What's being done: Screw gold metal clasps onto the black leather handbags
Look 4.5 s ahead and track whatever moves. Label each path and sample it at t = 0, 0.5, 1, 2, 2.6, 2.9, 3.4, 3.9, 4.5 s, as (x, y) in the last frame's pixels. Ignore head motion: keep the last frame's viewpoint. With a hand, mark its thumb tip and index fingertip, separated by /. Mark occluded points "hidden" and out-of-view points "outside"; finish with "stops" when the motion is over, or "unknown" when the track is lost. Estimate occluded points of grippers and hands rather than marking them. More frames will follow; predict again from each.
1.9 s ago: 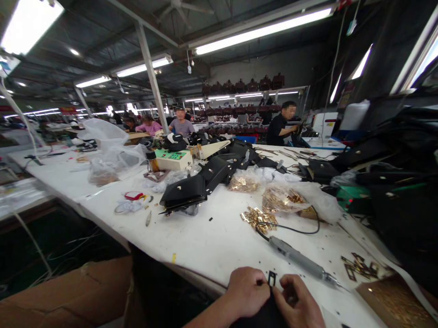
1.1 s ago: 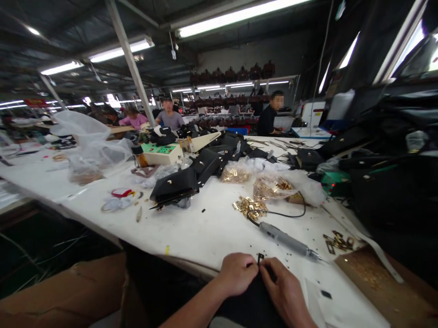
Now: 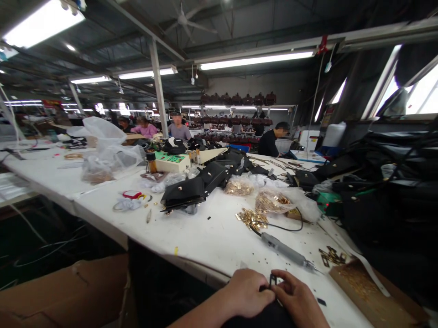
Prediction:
black leather handbag: (264, 319) outside (285, 325) (289, 320) (288, 315) stops
gold clasp frame: (272, 281) (278, 286) (277, 271) stops
gold clasp backing plate: hidden hidden hidden hidden hidden hidden (302, 264) (288, 266) (277, 269)
left hand: (273, 298)/(270, 303) (277, 296)/(274, 301) (273, 301)/(278, 293) (273, 294)/(282, 288) stops
right hand: (273, 287)/(268, 277) (283, 294)/(277, 283) (279, 273)/(274, 268) (286, 264)/(281, 258) (328, 255)/(329, 254) (329, 260)/(329, 257) (304, 261)/(303, 261) (292, 271)/(287, 265) (278, 267)/(277, 267)

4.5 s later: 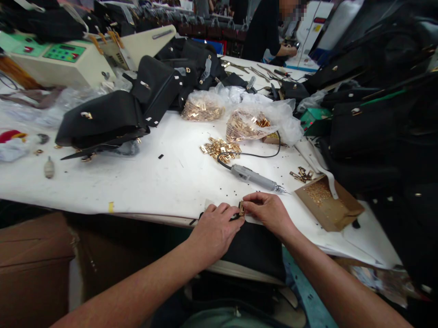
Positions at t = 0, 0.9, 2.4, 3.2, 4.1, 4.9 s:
black leather handbag: (246, 248) (246, 249) (245, 247) (248, 247) (250, 236) (248, 241)
right hand: (243, 204)/(242, 202) (243, 204)/(241, 205) (247, 205)/(243, 206) (247, 212)/(245, 208) (248, 181)/(253, 171) (313, 190)/(309, 194)

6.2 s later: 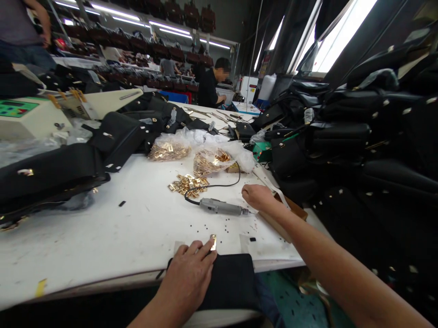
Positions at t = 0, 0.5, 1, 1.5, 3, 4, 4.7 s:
black leather handbag: (219, 282) (219, 284) (223, 281) (221, 280) hidden (218, 295) (221, 294)
gray electric screwdriver: (222, 207) (222, 207) (224, 193) (260, 168) (245, 212) (243, 219) (244, 219)
right hand: (245, 192)/(245, 195) (240, 196)/(238, 198) (223, 200)/(227, 198) (246, 164)/(250, 169) (246, 199)/(244, 209) (233, 209)/(236, 218) (233, 210)/(237, 222)

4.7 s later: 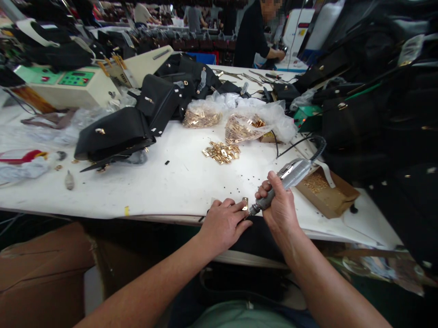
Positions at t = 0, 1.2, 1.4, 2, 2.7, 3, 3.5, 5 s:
gray electric screwdriver: (281, 184) (268, 169) (262, 169) (283, 164) (310, 170) (310, 170) (273, 179) (268, 174)
right hand: (272, 172)/(273, 185) (248, 169)/(251, 176) (242, 173)/(246, 183) (265, 164)/(265, 173) (292, 165)/(292, 177) (292, 165)/(291, 179) (254, 178)/(257, 189) (250, 174)/(252, 186)

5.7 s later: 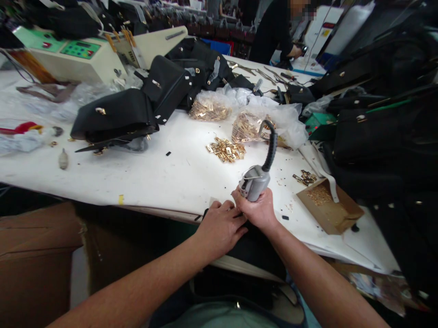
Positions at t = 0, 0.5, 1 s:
black leather handbag: (249, 250) (205, 224) (245, 247)
left hand: (245, 230)/(246, 222) (238, 249)/(245, 246) (247, 236)/(239, 215)

